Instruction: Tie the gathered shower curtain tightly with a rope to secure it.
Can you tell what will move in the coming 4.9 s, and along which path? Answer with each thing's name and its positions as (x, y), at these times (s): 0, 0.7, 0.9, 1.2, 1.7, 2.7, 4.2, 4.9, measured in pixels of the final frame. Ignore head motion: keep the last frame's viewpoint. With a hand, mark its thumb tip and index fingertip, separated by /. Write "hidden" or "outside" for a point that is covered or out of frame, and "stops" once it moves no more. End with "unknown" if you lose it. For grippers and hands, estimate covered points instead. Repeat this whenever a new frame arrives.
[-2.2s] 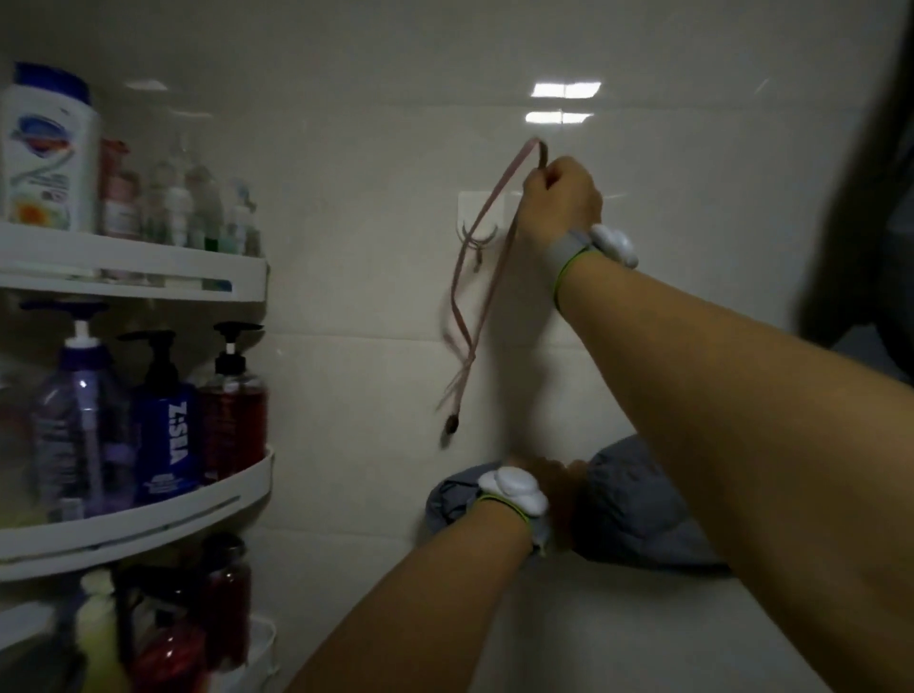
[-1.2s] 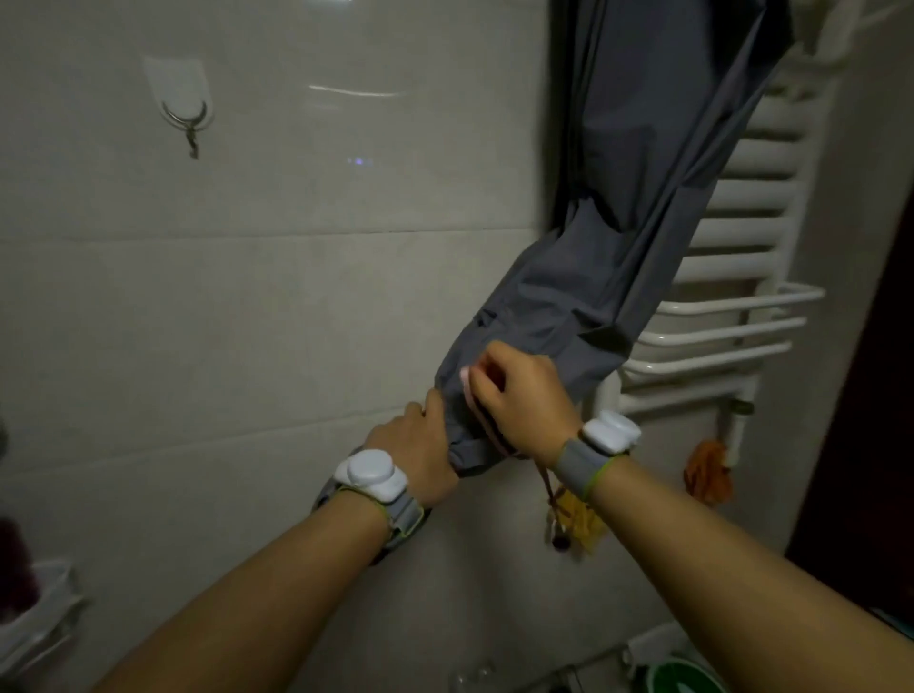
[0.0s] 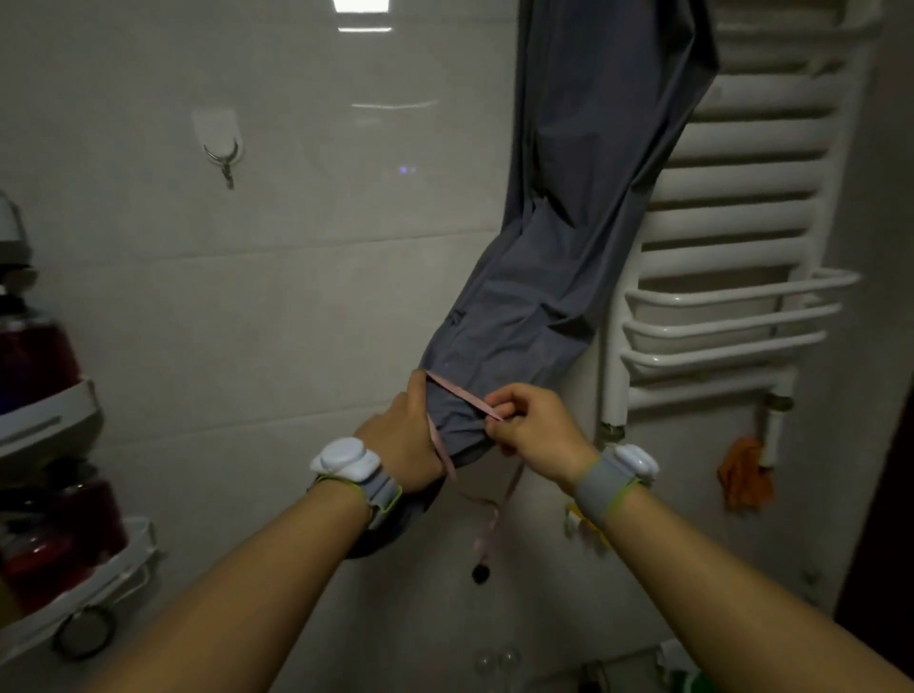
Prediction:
pink ribbon rope: (467, 397) (469, 454) (470, 451) (478, 434) (470, 441) (455, 487) (489, 568) (480, 524)
grey shower curtain: (560, 243) (563, 255) (553, 253) (585, 258) (584, 264) (498, 308) (548, 349) (550, 334)
left hand: (458, 447)/(430, 367) (471, 455)/(437, 365) (455, 468)/(427, 363) (479, 481)/(453, 356) (486, 483)/(461, 382) (423, 479)/(407, 495) (487, 548)/(504, 539) unknown
right hand: (492, 427)/(488, 411) (492, 543)/(488, 544) (529, 527)/(523, 544) (495, 510)/(492, 529) (470, 469)/(447, 459) (450, 497)/(436, 494) (598, 553)/(580, 558) (411, 504)/(393, 509)

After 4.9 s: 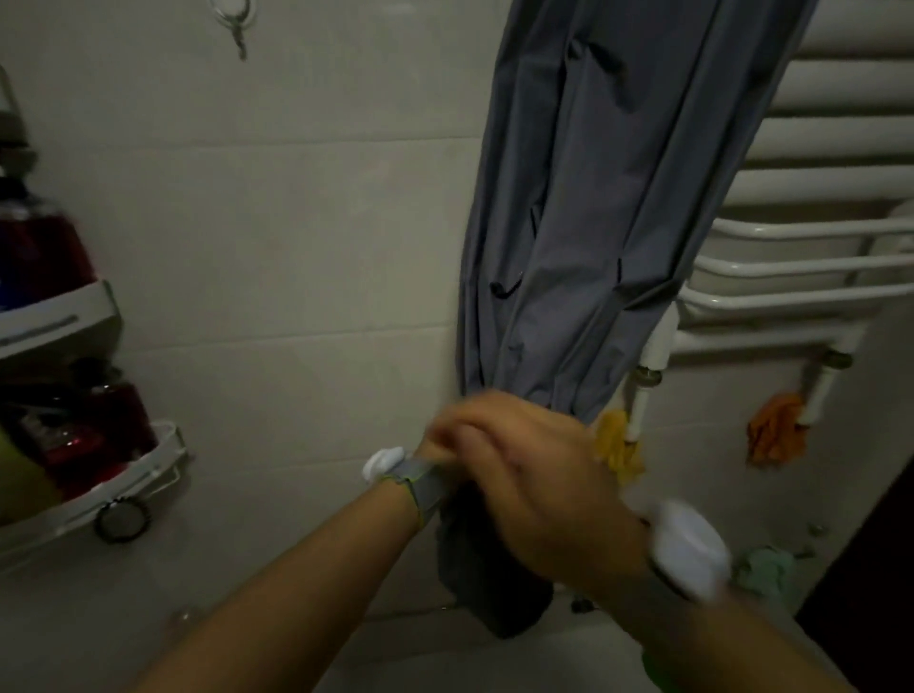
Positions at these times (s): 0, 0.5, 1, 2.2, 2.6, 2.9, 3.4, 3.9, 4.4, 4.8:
pink ribbon rope: (510, 458) (505, 428) (516, 405) (513, 402) (493, 412) (486, 419) (498, 442) (500, 430) (534, 425) (533, 411)
grey shower curtain: (612, 258) (616, 244) (625, 249) (598, 235) (595, 234) (593, 242) (589, 244) (574, 245) (564, 245) (575, 249)
right hand: (452, 436)/(430, 439) (484, 404)/(507, 408) (505, 419)/(515, 404) (516, 401)/(521, 406) (512, 402)/(520, 405) (502, 411)/(515, 416) (518, 419)/(526, 427) (519, 408)/(529, 417) (530, 439)/(544, 449) (550, 393)/(549, 423)

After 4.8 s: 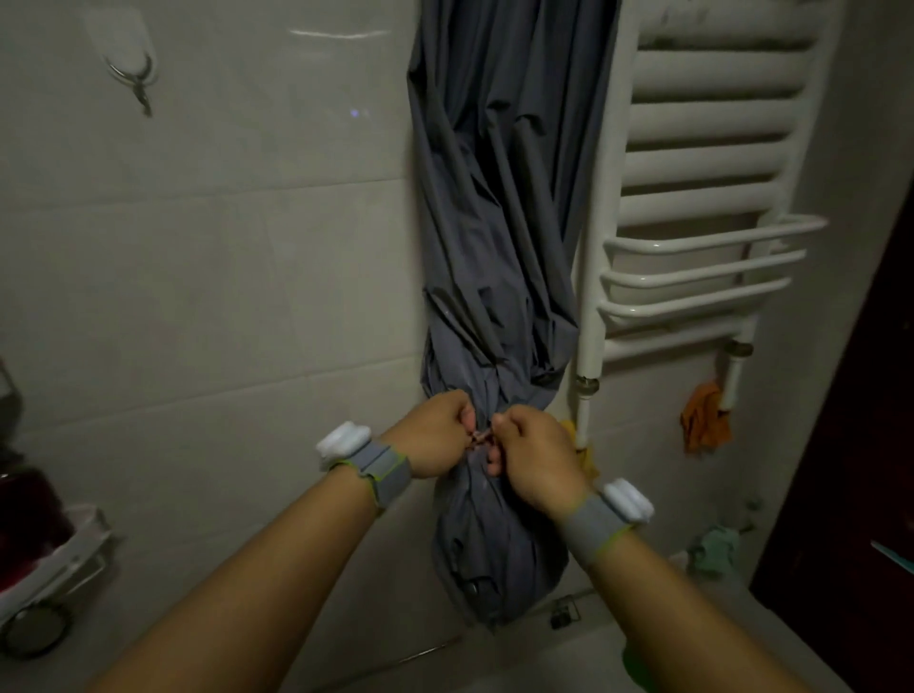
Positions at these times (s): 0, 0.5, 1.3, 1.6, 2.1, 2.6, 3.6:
pink ribbon rope: (481, 436) (485, 432) (375, 417) (409, 421) (410, 400) (319, 312) (163, 158)
grey shower curtain: (500, 279) (490, 262) (511, 227) (525, 221) (524, 221) (470, 138) (403, 118)
left hand: (455, 430)/(468, 429) (453, 420)/(449, 406) (383, 400)/(378, 376) (387, 403)/(380, 383) (382, 379)/(382, 353) (225, 273)/(222, 296) (126, 94)/(123, 104)
right hand: (496, 416)/(498, 445) (527, 424)/(539, 448) (369, 420)/(386, 419) (391, 437)/(403, 417) (397, 375)/(402, 386) (248, 281)/(254, 291) (136, 96)/(165, 104)

